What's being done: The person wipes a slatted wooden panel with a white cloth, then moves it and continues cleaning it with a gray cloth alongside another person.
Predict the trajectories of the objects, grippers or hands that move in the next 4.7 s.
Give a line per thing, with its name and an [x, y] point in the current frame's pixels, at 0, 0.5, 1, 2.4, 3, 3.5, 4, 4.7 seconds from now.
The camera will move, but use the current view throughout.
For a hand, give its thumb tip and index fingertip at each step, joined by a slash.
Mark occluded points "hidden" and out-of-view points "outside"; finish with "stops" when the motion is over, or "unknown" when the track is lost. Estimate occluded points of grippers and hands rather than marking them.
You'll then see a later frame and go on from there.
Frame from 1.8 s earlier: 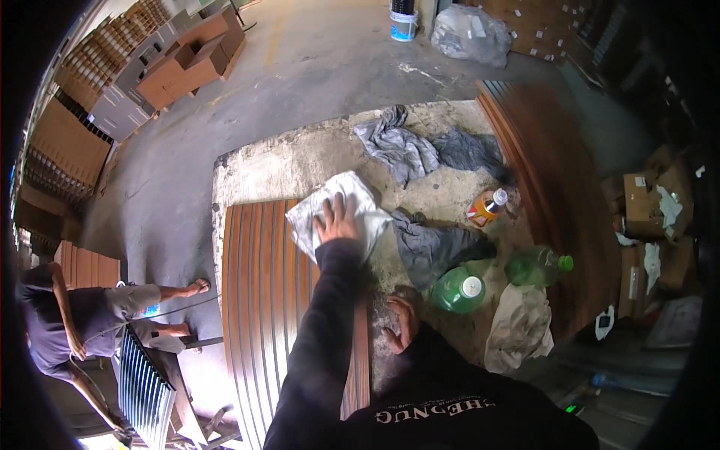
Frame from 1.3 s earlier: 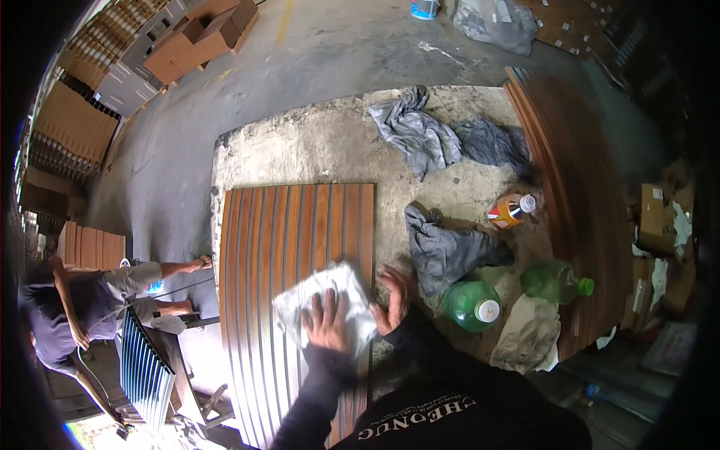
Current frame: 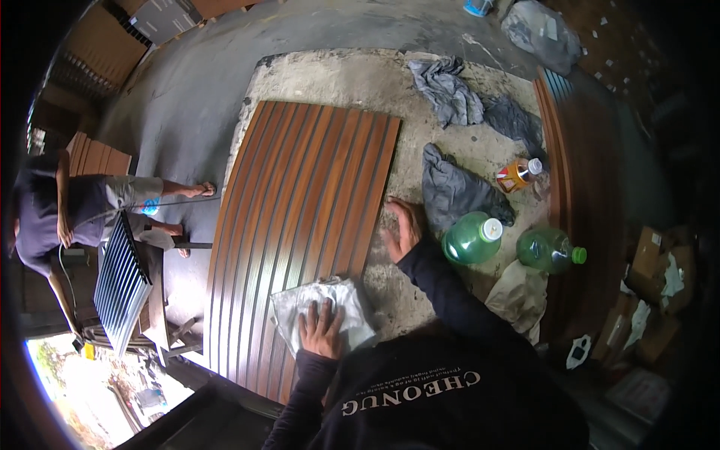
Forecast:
slatted brown wooden panel: [292, 238] [292, 238] [292, 238] [292, 238] [292, 238] [306, 253] [354, 255] [351, 251]
stained white-gray wiping cloth: [321, 317] [345, 133] [347, 145] [260, 374] [253, 363] [250, 354] [276, 364] [294, 384]
left hand: [341, 329]/[341, 308] [361, 134]/[361, 114] [368, 157]/[368, 132] [280, 374]/[260, 366] [249, 369]/[250, 362] [247, 361]/[239, 362] [284, 372]/[281, 370] [294, 380]/[298, 375]
right hand: [383, 227]/[392, 201] [371, 245]/[392, 206] [365, 247]/[372, 208] [369, 224]/[373, 189] [377, 342]/[371, 349] [343, 398]/[338, 380] [403, 373]/[401, 356] [428, 375]/[432, 365]

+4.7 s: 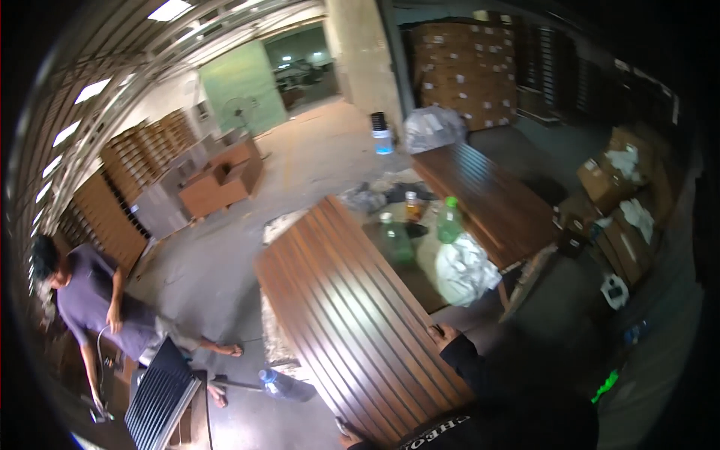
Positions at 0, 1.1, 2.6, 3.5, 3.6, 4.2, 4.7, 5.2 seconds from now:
slatted brown wooden panel: [354, 315] [505, 259] [468, 209] [477, 223] [477, 227] [479, 218] [482, 203] [478, 205]
stained white-gray wiping cloth: [344, 429] [452, 321] [469, 263] [467, 293] [469, 288] [480, 253] [498, 190] [493, 224]
left hand: [342, 420]/[346, 422] [456, 320]/[454, 322] [484, 267]/[467, 262] [476, 290]/[460, 292] [473, 286]/[457, 287] [490, 248]/[475, 248] [528, 218]/[512, 215] [497, 233]/[487, 226]
right hand: [429, 329]/[435, 332] [564, 280]/[560, 285] [512, 211]/[526, 201] [549, 248]/[542, 245] [546, 253]/[541, 251] [540, 242]/[541, 229] [540, 245]/[539, 229] [535, 231]/[529, 225]

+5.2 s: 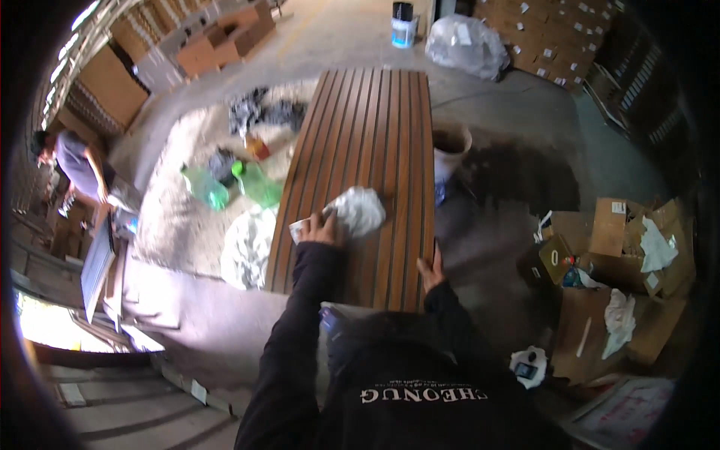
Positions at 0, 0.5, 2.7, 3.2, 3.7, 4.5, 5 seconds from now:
stained white-gray wiping cloth: [347, 214] [262, 250] [313, 217] [407, 240] [389, 237] [357, 209] [384, 210]
left hand: [341, 230]/[332, 212] [285, 278]/[278, 276] [290, 238]/[294, 229] [367, 254]/[368, 232] [333, 228]/[335, 230] [361, 209]/[358, 195] [351, 227]/[354, 206]
right hand: [420, 259]/[432, 241] [431, 255]/[439, 239] [416, 255]/[429, 236] [399, 255]/[416, 224] [384, 246]/[382, 224] [345, 221]/[360, 198] [397, 201]/[389, 191]

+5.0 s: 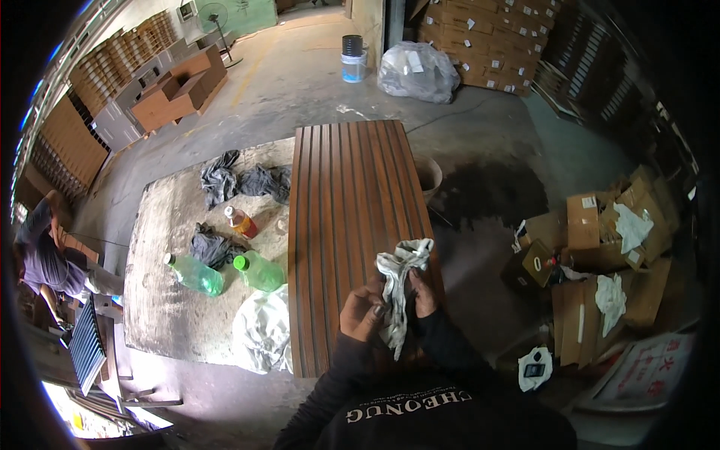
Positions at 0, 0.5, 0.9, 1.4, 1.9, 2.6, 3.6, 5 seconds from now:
stained white-gray wiping cloth: [399, 283] [335, 294] [393, 288] [323, 279] [363, 274] [374, 160] [343, 135] [287, 169]
left hand: [378, 310]/[372, 286] [316, 294]/[316, 274] [373, 284]/[371, 280] [319, 273]/[304, 256] [373, 281]/[370, 259] [390, 159]/[381, 148] [360, 127]/[348, 129] [288, 165]/[282, 159]
right hand: [408, 271]/[395, 259] [406, 284]/[400, 282] [381, 304]/[381, 291] [404, 206]/[410, 203] [404, 210]/[421, 204] [397, 219]/[420, 205] [391, 222]/[414, 202] [387, 216]/[413, 202]

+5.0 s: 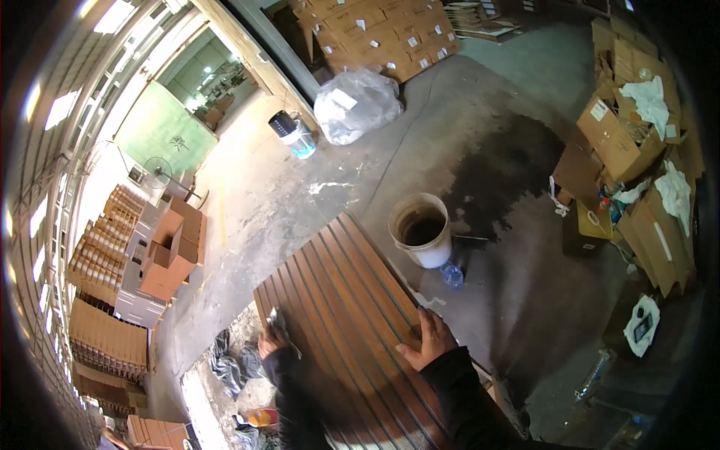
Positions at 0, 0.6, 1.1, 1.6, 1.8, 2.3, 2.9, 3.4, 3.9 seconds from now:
stained white-gray wiping cloth: [278, 330] [285, 365] [294, 367] [272, 316] [311, 348] [327, 345] [332, 351] stops
left hand: [275, 327]/[268, 322] [283, 366]/[274, 363] [305, 365]/[295, 349] [282, 319]/[271, 305] [326, 347]/[313, 334] [338, 343]/[324, 332] [336, 345]/[328, 339] stops
right hand: [400, 347]/[424, 307] [402, 337]/[423, 300] [407, 344]/[428, 307] [414, 347]/[434, 305] [418, 345]/[437, 302] [426, 333]/[442, 292] [420, 333]/[437, 290] stops

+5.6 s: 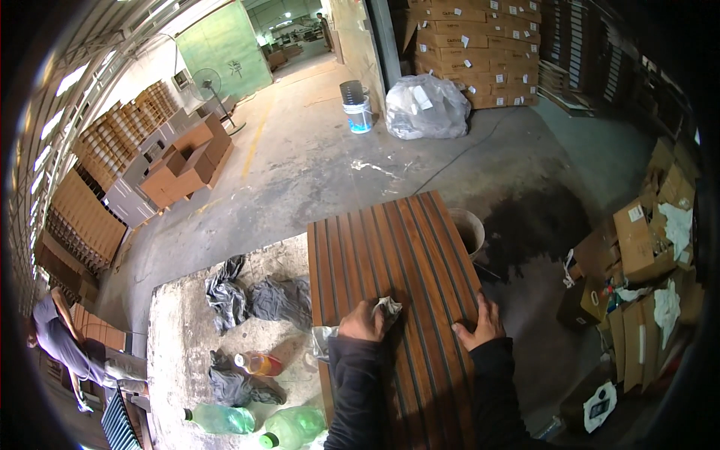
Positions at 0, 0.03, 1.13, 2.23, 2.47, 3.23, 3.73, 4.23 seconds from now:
stained white-gray wiping cloth: [377, 315] [377, 315] [378, 379] outside outside outside outside outside
left hand: [378, 308]/[372, 305] [378, 308]/[372, 305] [388, 379]/[374, 371] outside outside outside outside outside
right hand: [457, 327]/[482, 293] [457, 328]/[482, 294] [440, 309]/[461, 281] outside outside outside outside outside

